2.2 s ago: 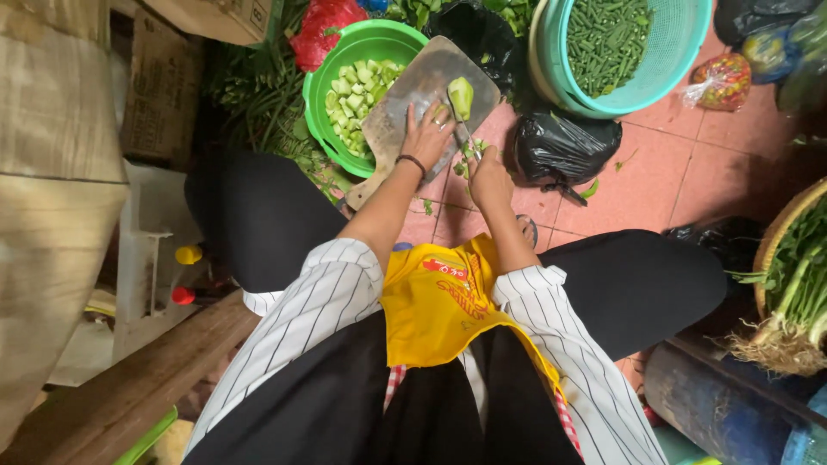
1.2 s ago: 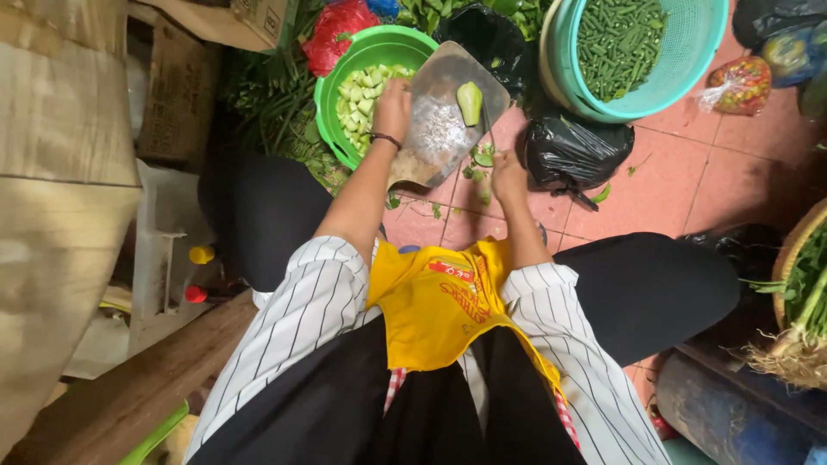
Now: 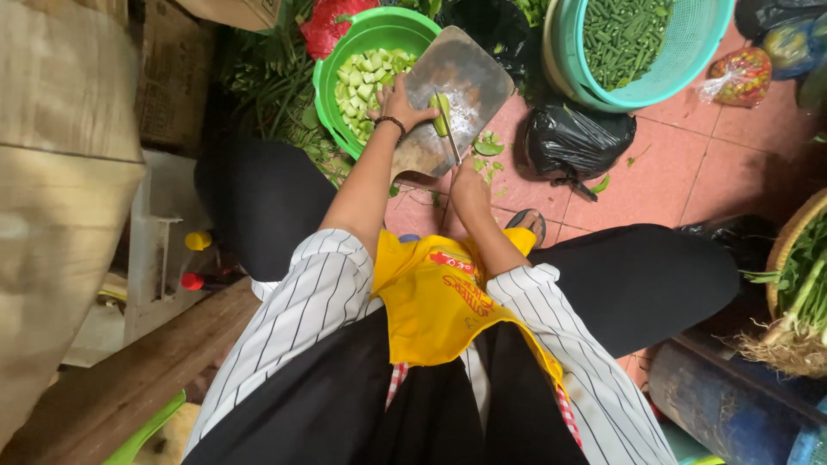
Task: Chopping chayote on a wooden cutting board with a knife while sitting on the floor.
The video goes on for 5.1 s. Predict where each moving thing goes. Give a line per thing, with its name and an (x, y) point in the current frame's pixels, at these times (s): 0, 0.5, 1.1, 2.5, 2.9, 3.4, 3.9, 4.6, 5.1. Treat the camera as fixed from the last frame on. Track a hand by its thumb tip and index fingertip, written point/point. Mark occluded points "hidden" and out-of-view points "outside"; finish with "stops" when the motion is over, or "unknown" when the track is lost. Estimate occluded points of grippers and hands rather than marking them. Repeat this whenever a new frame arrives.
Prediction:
wooden cutting board: (450, 101) (453, 98) (446, 81) (450, 54) (464, 66) (468, 62) (429, 48) stops
kitchen knife: (451, 137) (450, 136) (442, 114) (490, 82) (489, 77) (492, 70) (473, 63) (457, 80) (448, 56)
pale green chayote piece: (439, 114) (444, 112) (437, 95) (441, 76) (441, 76) (441, 76) (441, 76) (441, 76) (416, 108)
green plastic basin: (381, 84) (381, 84) (381, 84) (382, 28) (398, 38) (393, 26) (393, 11) (385, 39) (401, 24)
left hand: (439, 117)/(403, 72) (443, 116)/(407, 71) (431, 96)/(393, 51) (317, 32)/(289, 17) (321, 26)/(315, 2) (382, 24)/outside (369, 19)/outside (366, 18)/outside (433, 52)/(432, 38)
right hand: (454, 165)/(464, 168) (453, 162)/(465, 161) (446, 133)/(456, 133) (473, 106)/(471, 109) (473, 100)/(476, 99) (468, 93)/(470, 98) (469, 99)/(482, 84) (479, 105)/(486, 81) (471, 92)/(489, 43)

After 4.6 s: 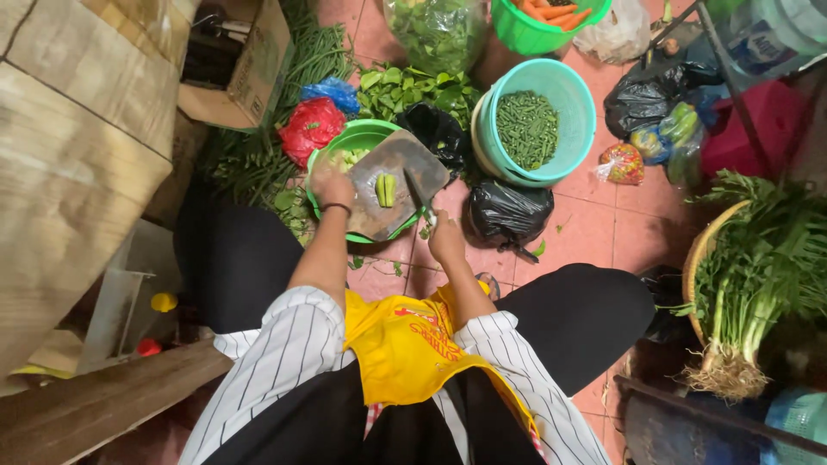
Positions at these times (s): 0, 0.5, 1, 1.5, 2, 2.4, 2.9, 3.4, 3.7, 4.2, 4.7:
kitchen knife: (419, 198) (415, 176) (415, 176) (415, 176) (415, 176) (415, 176) (421, 166) (419, 174) stops
pale green chayote piece: (385, 190) (394, 211) (401, 188) (394, 177) (398, 181) (398, 180) (401, 180) (398, 178) (401, 175) (402, 167) (413, 161)
green plastic basin: (367, 180) (388, 158) stops
left hand: (349, 174)/(334, 158) (397, 195)/(396, 187) (395, 194)/(393, 174) (396, 187)/(390, 167) (402, 189)/(391, 168) (403, 191)/(390, 168) (403, 191)/(390, 165) (387, 186)/(389, 166) (384, 182)/(387, 165) (383, 179)/(385, 161) (398, 185)/(389, 161)
right hand: (433, 228)/(436, 212) (427, 216)/(436, 185) (459, 186)/(457, 153) (454, 182)/(449, 145) (454, 178)/(452, 152) (457, 181)/(455, 143) (436, 208)/(427, 185) (431, 209)/(440, 196) (434, 203)/(440, 197) (423, 206)/(432, 205) (425, 208)/(434, 205)

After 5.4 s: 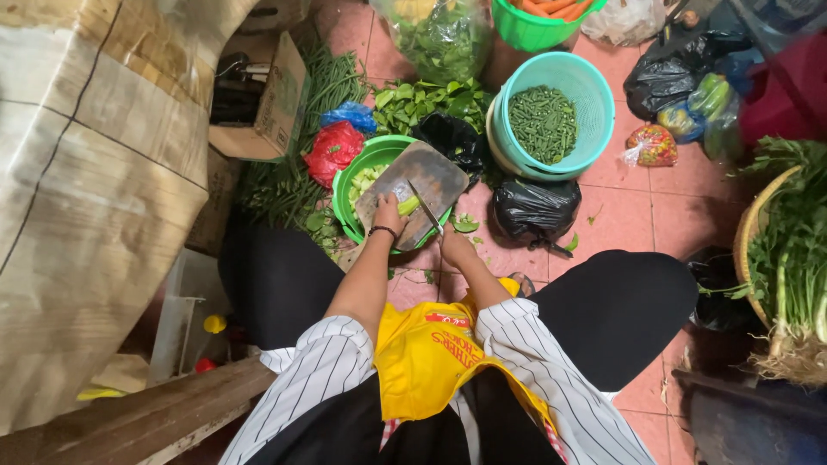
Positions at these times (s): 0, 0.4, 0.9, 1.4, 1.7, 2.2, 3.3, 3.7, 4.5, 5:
kitchen knife: (426, 209) (427, 212) (433, 218) (442, 229) (439, 254) (432, 251) (425, 262) (424, 264) (423, 274) (416, 278)
pale green chayote piece: (407, 205) (407, 208) (409, 210) (415, 216) (414, 240) (409, 234) (411, 240) (411, 238) (409, 253) (399, 257)
left hand: (408, 219)/(394, 199) (408, 221)/(393, 200) (414, 221)/(399, 203) (413, 228)/(411, 210) (410, 251)/(411, 234) (405, 248)/(410, 233) (405, 253)/(406, 240) (404, 254)/(403, 240) (406, 263)/(399, 252) (402, 269)/(395, 259)
right hand: (438, 237)/(446, 227) (439, 240)/(446, 231) (454, 240)/(456, 235) (457, 255)/(466, 250) (451, 279)/(460, 274) (443, 278)/(453, 275) (441, 284)/(444, 280) (440, 287)/(443, 286) (436, 300)/(443, 297) (434, 302)/(440, 300)

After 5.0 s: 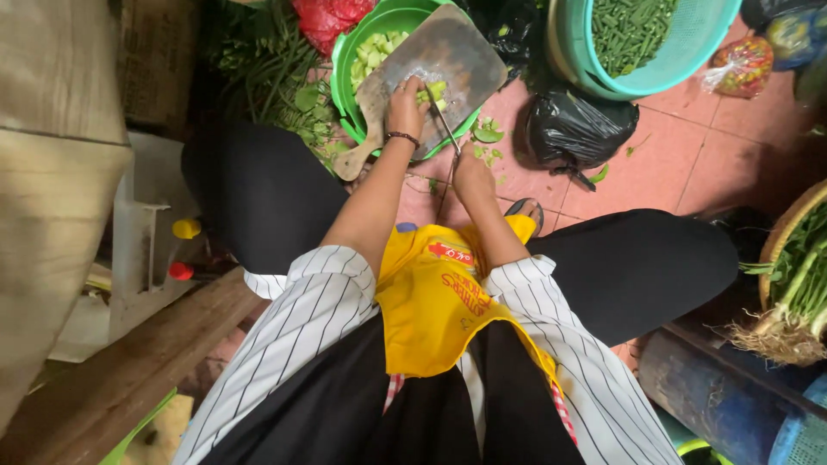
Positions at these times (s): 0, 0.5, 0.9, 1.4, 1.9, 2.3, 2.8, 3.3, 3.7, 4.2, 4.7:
wooden cutting board: (432, 80) (432, 80) (432, 80) (440, 81) (435, 74) (434, 97) (433, 97) (431, 96) (433, 93) (432, 89) (424, 86)
kitchen knife: (443, 121) (448, 111) (443, 117) (446, 119) (438, 118) (433, 136) (431, 132) (430, 121) (432, 115) (432, 102) (480, 90)
pale green chayote piece: (430, 93) (445, 93) (447, 87) (450, 91) (444, 99) (444, 99) (444, 99) (444, 99) (444, 99) (444, 99) (431, 84)
left hand: (427, 105)/(420, 89) (430, 102)/(425, 85) (424, 98)/(420, 81) (415, 96)/(414, 80) (387, 64)/(370, 65) (396, 69)/(375, 60) (393, 70)/(375, 66) (393, 69)/(375, 65) (397, 70)/(375, 64) (395, 54)/(381, 54) (465, 101)/(472, 69)
right hand: (459, 156)/(465, 154) (455, 146)/(466, 140) (458, 147)/(463, 141) (459, 151)/(464, 145) (455, 155)/(460, 146) (451, 167)/(456, 158) (452, 159)/(454, 153) (448, 151)/(450, 149) (440, 146)/(448, 139) (442, 139)/(453, 131) (472, 129)/(485, 126)

